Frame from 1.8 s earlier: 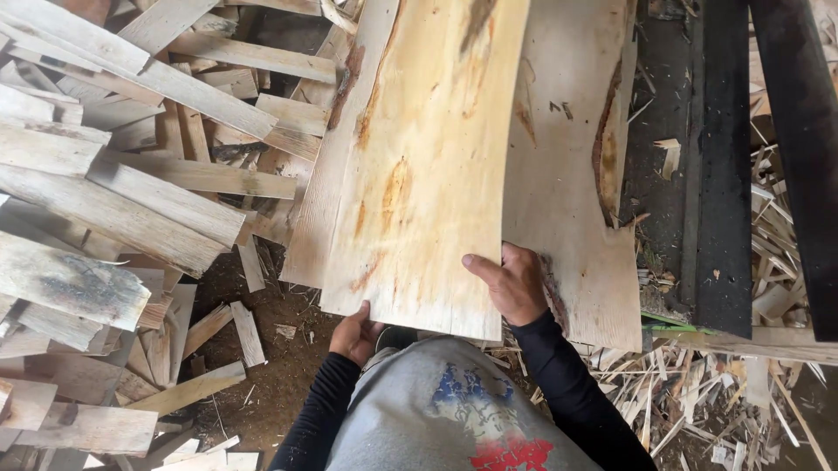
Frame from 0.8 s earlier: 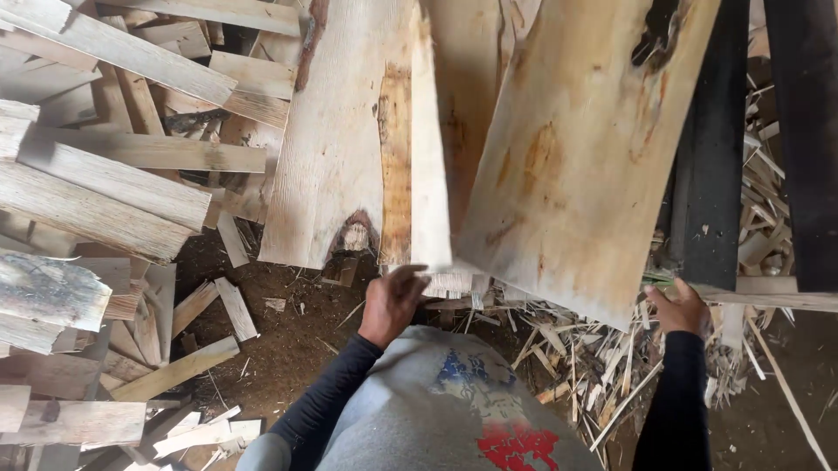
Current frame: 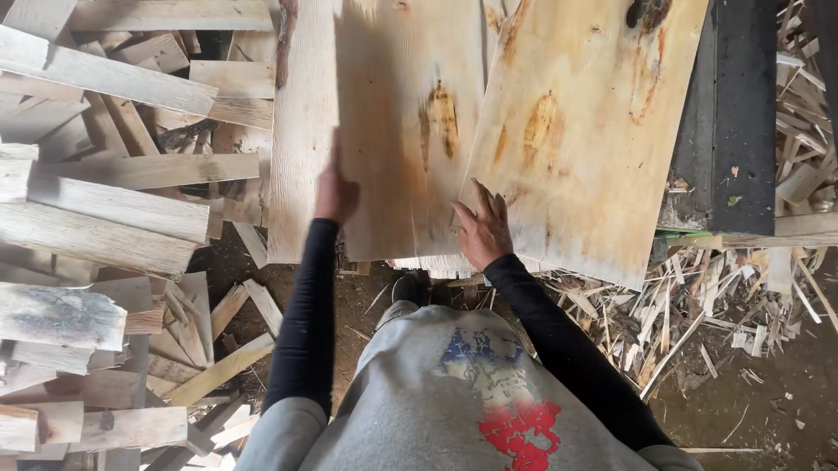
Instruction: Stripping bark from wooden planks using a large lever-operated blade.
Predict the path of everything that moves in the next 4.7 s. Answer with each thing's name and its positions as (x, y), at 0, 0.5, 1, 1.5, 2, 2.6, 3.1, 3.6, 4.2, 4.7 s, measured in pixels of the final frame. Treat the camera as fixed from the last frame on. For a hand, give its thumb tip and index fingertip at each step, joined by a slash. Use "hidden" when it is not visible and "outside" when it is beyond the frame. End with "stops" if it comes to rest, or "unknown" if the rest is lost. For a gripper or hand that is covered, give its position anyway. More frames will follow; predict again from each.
yellowish wood veneer sheet with dark knot: (583, 131) (553, 119) (557, 92) (674, 121) (704, 112) (719, 101) (780, 85) (762, 82) (692, 81) (660, 74)
pale wood veneer sheet: (399, 131) (540, 10) stops
green lever blade with black handle: (830, 65) (830, 65) (830, 65) (830, 65) (830, 65) (830, 65) outside outside outside outside
left hand: (352, 186)/(334, 126) (346, 241)/(340, 224) (447, 234)/(407, 209) (499, 246)/(500, 237) (563, 220)/(562, 210) (608, 240)/(586, 231) (674, 205)/(653, 187) (650, 203)/(632, 185) (583, 216)/(568, 204) (559, 220)/(545, 208)
right hand: (459, 231)/(455, 199) (517, 266)/(543, 245) (607, 255)/(613, 251) (748, 261)/(738, 252) (737, 296)/(725, 290) (767, 280)/(751, 275) outside outside outside outside

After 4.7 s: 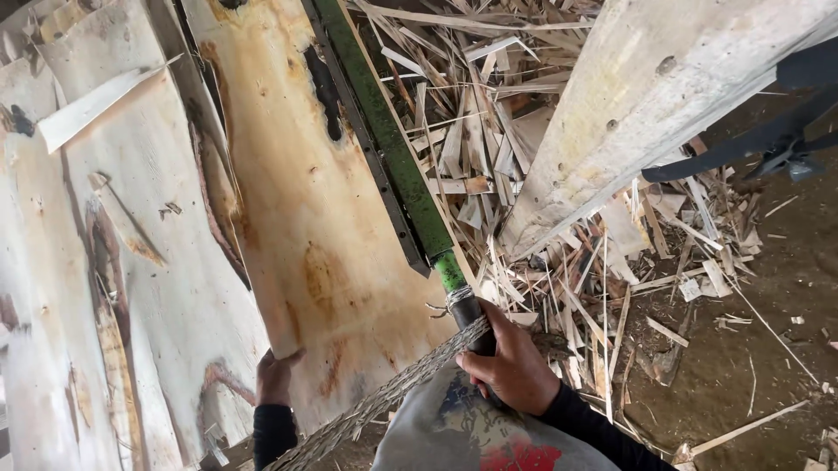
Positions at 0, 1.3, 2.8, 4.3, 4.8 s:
yellowish wood veneer sheet with dark knot: (321, 203) (314, 204) (312, 202) (332, 185) (318, 189)
green lever blade with black handle: (386, 150) (391, 163) (391, 162) (419, 161) (395, 165)
left hand: (301, 351)/(297, 341) (310, 344)/(301, 335) (300, 335)/(291, 325) (298, 285)/(295, 277) (289, 306)/(278, 288)
right hand: (460, 357)/(462, 305) (464, 356)/(464, 304) (462, 358)/(463, 305) (487, 340)/(487, 291) (467, 343)/(480, 291)

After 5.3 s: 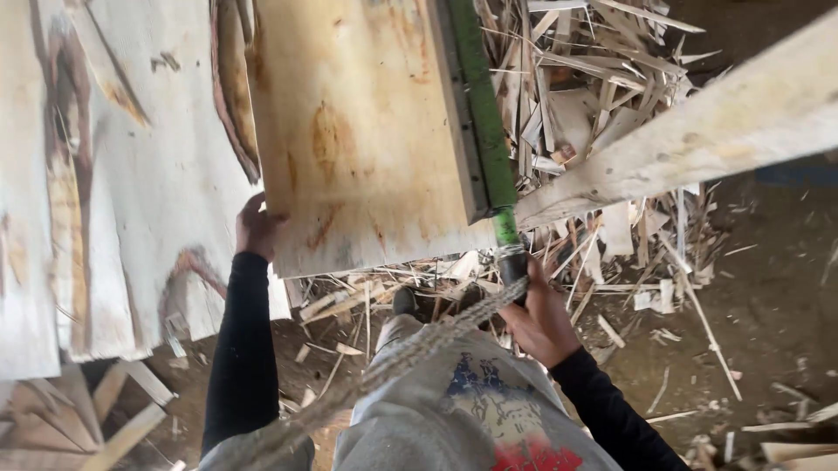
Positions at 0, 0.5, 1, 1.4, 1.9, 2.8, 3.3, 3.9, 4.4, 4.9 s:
yellowish wood veneer sheet with dark knot: (356, 118) (345, 137) (343, 146) (366, 172) (371, 139) (352, 128) (370, 130) (366, 110) (348, 95) (339, 97)
green lever blade with black handle: (478, 118) (461, 104) (452, 88) (467, 98) (465, 93) (463, 91) (460, 85) (461, 117) (446, 118) (450, 116)
left hand: (284, 216)/(271, 192) (291, 220)/(283, 202) (305, 259)/(294, 226) (330, 315)/(325, 282) (333, 303)/(329, 276) (317, 286)/(312, 264) (335, 268)/(329, 246) (316, 199)/(314, 178) (309, 223)/(306, 207) (311, 222)/(306, 207)
right hand: (501, 302)/(515, 256) (507, 300)/(509, 261) (511, 312)/(508, 274) (515, 318)/(513, 282) (497, 320)/(501, 277) (487, 329)/(485, 296) (490, 296)/(498, 264) (489, 312)/(506, 267) (467, 321)/(496, 275) (470, 322)/(502, 270)

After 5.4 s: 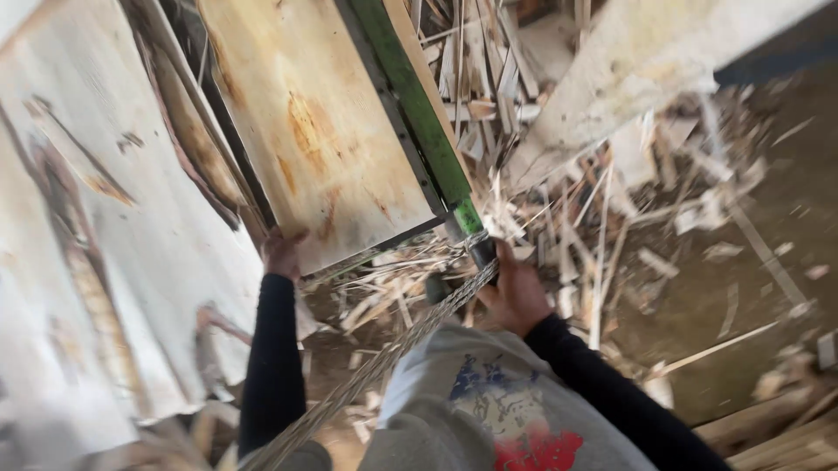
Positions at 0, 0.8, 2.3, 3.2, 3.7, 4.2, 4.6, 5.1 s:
yellowish wood veneer sheet with dark knot: (314, 118) (324, 126) (370, 142) (337, 127) (333, 136) (365, 145) (362, 127) (365, 130)
green lever blade with black handle: (409, 111) (399, 70) (411, 81) (395, 83) (389, 91) (410, 96) (406, 90) (423, 98)
left hand: (304, 232)/(298, 223) (327, 255)/(322, 237) (381, 297)/(372, 276) (363, 296)/(353, 281) (365, 286)/(360, 273) (368, 274)/(362, 257) (363, 223)/(353, 201) (364, 218)/(354, 198)
right hand: (483, 285)/(493, 242) (497, 280)/(494, 253) (488, 289)/(488, 262) (463, 304)/(470, 255) (466, 304)/(463, 269) (481, 293)/(485, 264) (489, 281)/(491, 251) (481, 276)/(487, 258)

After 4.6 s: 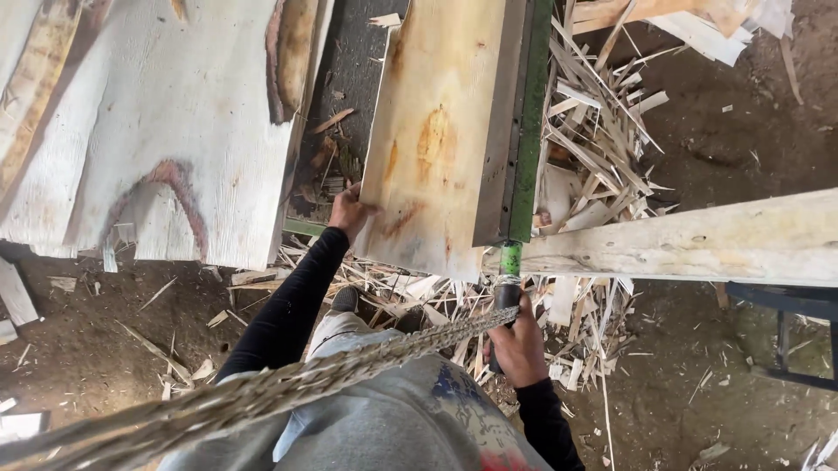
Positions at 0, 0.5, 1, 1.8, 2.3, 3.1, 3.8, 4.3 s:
yellowish wood veneer sheet with dark knot: (432, 131) (431, 135) (417, 141) (438, 143) (438, 103) (428, 116) (439, 144) (446, 138)
green lever blade with black handle: (519, 131) (501, 144) (496, 140) (518, 141) (529, 124) (518, 137) (500, 155) (510, 141)
left hand: (379, 209)/(381, 185) (380, 205)/(381, 183) (374, 211)/(374, 186) (392, 247)/(396, 228) (394, 216)/(394, 200) (396, 209)/(394, 194) (408, 208)/(406, 196) (411, 216)/(400, 193)
right hand: (490, 321)/(501, 297) (459, 314)/(471, 301) (475, 319)/(486, 298) (485, 332)/(498, 303) (466, 325)/(496, 298) (471, 331)/(497, 301) (475, 331)/(497, 296) (482, 331)/(488, 319)

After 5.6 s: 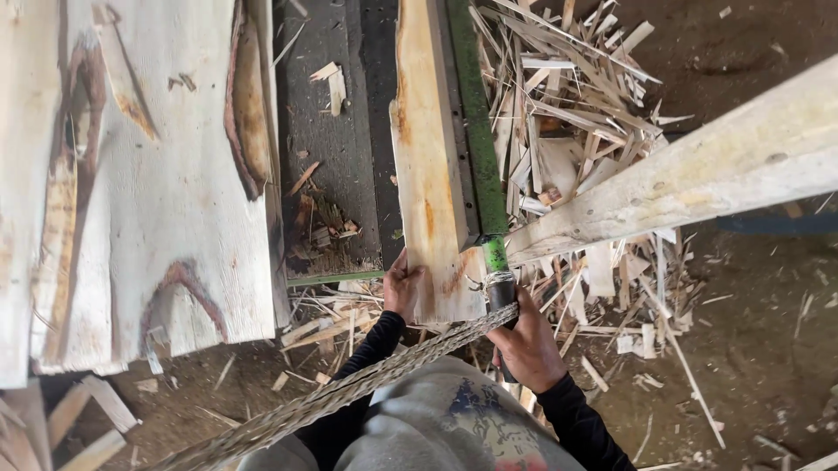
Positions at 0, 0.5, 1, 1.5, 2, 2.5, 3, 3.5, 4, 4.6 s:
yellowish wood veneer sheet with dark knot: (426, 157) (406, 118) (396, 133) (430, 145) (417, 147) (394, 116) (406, 137) (413, 153) (380, 144) (358, 162)
green lever blade with black handle: (471, 131) (477, 107) (462, 111) (469, 130) (459, 150) (457, 136) (459, 151) (454, 171) (477, 152) (450, 180)
left hand: (423, 269)/(412, 246) (418, 264)/(411, 236) (414, 257)/(402, 235) (429, 249)/(416, 226) (419, 217)/(407, 194) (411, 213)/(389, 184) (415, 213)/(390, 182) (421, 211)/(395, 177) (369, 221)/(349, 193) (412, 207)/(388, 183)
right hand: (488, 328)/(495, 293) (473, 329)/(483, 312) (476, 329)/(489, 303) (491, 317)/(491, 288) (473, 323)/(488, 301) (462, 330)/(487, 296) (470, 328)/(493, 299) (473, 314)/(490, 286) (485, 305)/(499, 283) (459, 277)/(466, 263)

